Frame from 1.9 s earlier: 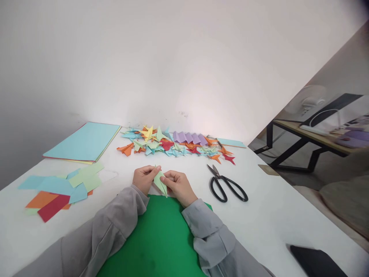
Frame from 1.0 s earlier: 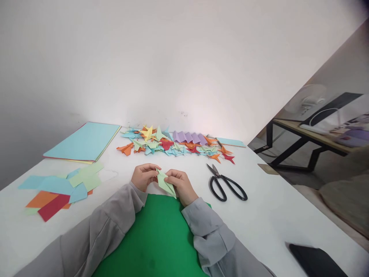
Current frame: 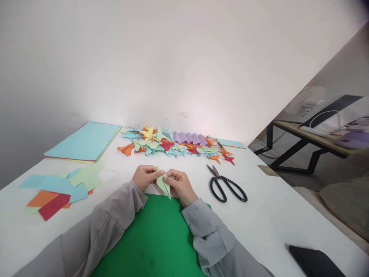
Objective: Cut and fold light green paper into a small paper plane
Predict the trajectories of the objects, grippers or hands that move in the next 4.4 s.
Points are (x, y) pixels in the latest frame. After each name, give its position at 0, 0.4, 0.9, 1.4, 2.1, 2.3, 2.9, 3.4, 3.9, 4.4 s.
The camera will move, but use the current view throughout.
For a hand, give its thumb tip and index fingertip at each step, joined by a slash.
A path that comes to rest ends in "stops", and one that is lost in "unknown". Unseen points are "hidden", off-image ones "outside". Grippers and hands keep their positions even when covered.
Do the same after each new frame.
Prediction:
light green folded paper: (163, 183) (160, 183) (159, 183) (159, 183) (158, 185) (159, 185) (159, 180) (157, 177) stops
left hand: (164, 172)/(161, 176) (161, 166)/(161, 170) (159, 164)/(160, 170) (165, 175)/(161, 173) (162, 169)/(161, 172) (161, 168)/(161, 174) (163, 171)/(161, 171) (160, 168)/(158, 169) (161, 170)/(159, 172) (164, 174)/(162, 174)
right hand: (162, 178)/(165, 180) (159, 178)/(163, 181) (159, 178)/(162, 181) (158, 178)/(162, 182) (160, 175)/(163, 183) (158, 177)/(162, 183) (159, 176)/(164, 175) (156, 177)/(162, 187) (157, 177)/(161, 187) (164, 170)/(165, 181)

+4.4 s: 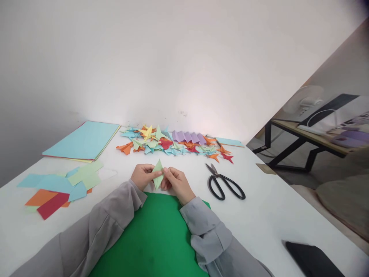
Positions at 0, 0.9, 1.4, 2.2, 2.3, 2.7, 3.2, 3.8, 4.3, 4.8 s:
light green folded paper: (158, 174) (165, 175) (164, 173) (168, 173) (168, 172) (169, 171) (171, 175) (165, 171) (165, 169) (167, 168)
left hand: (163, 173)/(161, 172) (169, 172)/(168, 186) (167, 185)/(168, 185) (169, 186)/(170, 190) (170, 186)/(170, 189) (170, 186)/(171, 191) (172, 188)/(171, 195) (167, 181)/(167, 186) (167, 181)/(167, 184) (169, 181)/(168, 188)
right hand: (163, 169)/(164, 180) (164, 169)/(165, 182) (163, 168)/(167, 179) (160, 173)/(166, 180) (161, 171)/(167, 180) (159, 176)/(165, 181) (162, 169)/(167, 177) (163, 168)/(167, 182) (169, 163)/(168, 181) (161, 171)/(165, 181)

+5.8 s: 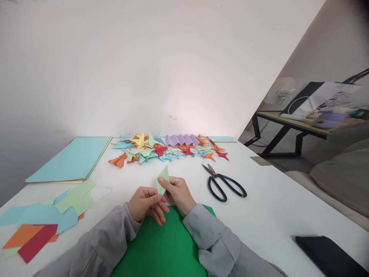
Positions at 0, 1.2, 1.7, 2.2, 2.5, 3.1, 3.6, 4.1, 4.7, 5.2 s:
light green folded paper: (163, 182) (163, 196) (163, 194) (158, 193) (157, 192) (160, 190) (164, 191) (165, 186) (166, 190) (160, 182)
left hand: (166, 195)/(166, 202) (169, 199)/(167, 208) (167, 198)/(167, 205) (163, 192)/(165, 197) (161, 187)/(165, 197) (168, 195)/(167, 200) (170, 197)/(169, 207) (168, 195)/(168, 207) (170, 199)/(169, 206) (164, 189)/(164, 198)
right hand: (159, 178)/(164, 192) (158, 179)/(163, 194) (174, 168)/(159, 186) (159, 179)/(160, 187) (157, 183)/(159, 188) (159, 178)/(162, 188) (156, 187)/(164, 193) (154, 187)/(165, 193) (158, 180)/(160, 193) (156, 182)/(162, 193)

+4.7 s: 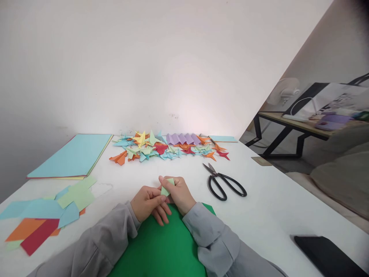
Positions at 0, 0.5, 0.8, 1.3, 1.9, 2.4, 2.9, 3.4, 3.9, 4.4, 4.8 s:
light green folded paper: (167, 187) (161, 179) (162, 180) (159, 183) (160, 183) (164, 183) (165, 188) (164, 192) (163, 186) (163, 184) (162, 187)
left hand: (170, 196)/(169, 203) (164, 186)/(164, 195) (165, 189)/(165, 195) (164, 187)/(165, 195) (166, 191)/(164, 197) (165, 189)/(165, 200) (166, 194)/(163, 208) (170, 194)/(167, 204) (165, 186)/(167, 196) (168, 191)/(168, 197) (167, 189)/(167, 196)
right hand: (158, 177)/(161, 190) (157, 180)/(163, 191) (158, 180)/(165, 196) (160, 177)/(166, 193) (159, 178)/(166, 196) (160, 177)/(165, 197) (162, 174)/(166, 191) (159, 179)/(164, 189) (165, 172)/(163, 181) (163, 174)/(164, 184) (159, 179)/(161, 190)

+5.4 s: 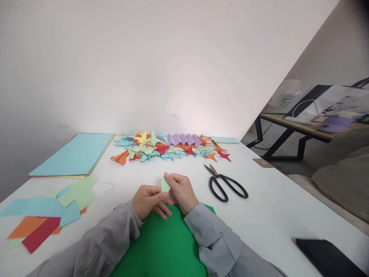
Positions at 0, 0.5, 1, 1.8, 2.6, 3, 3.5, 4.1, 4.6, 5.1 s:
light green folded paper: (165, 185) (165, 184) (162, 184) (166, 195) (160, 182) (161, 180) (162, 185) (160, 188) stops
left hand: (171, 192)/(170, 199) (169, 192)/(172, 197) (168, 190)/(167, 198) (169, 195)/(169, 206) (164, 184)/(165, 192) (158, 180)/(159, 176) (159, 181)/(158, 176) (157, 181)/(159, 182) (161, 184)/(156, 178) (158, 181)/(157, 179)
right hand: (165, 173)/(171, 188) (167, 172)/(168, 186) (160, 183)/(154, 177) (162, 177)/(163, 191) (164, 179)/(166, 179) (166, 177)/(168, 180) (164, 178)/(163, 177) (162, 180)/(162, 182) (161, 179)/(163, 185) (160, 179)/(164, 186)

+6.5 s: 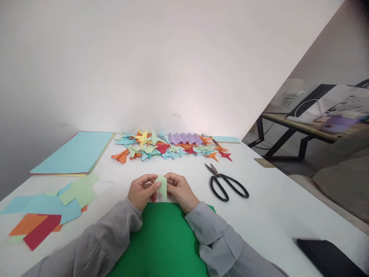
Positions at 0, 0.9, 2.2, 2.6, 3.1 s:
left hand: (161, 182)/(159, 178) (159, 181)/(160, 174) (160, 178)/(158, 180) stops
right hand: (160, 182)/(163, 184) (164, 177)/(166, 177) (164, 177)/(159, 179) (163, 176)/(160, 183) (166, 171)/(163, 187)

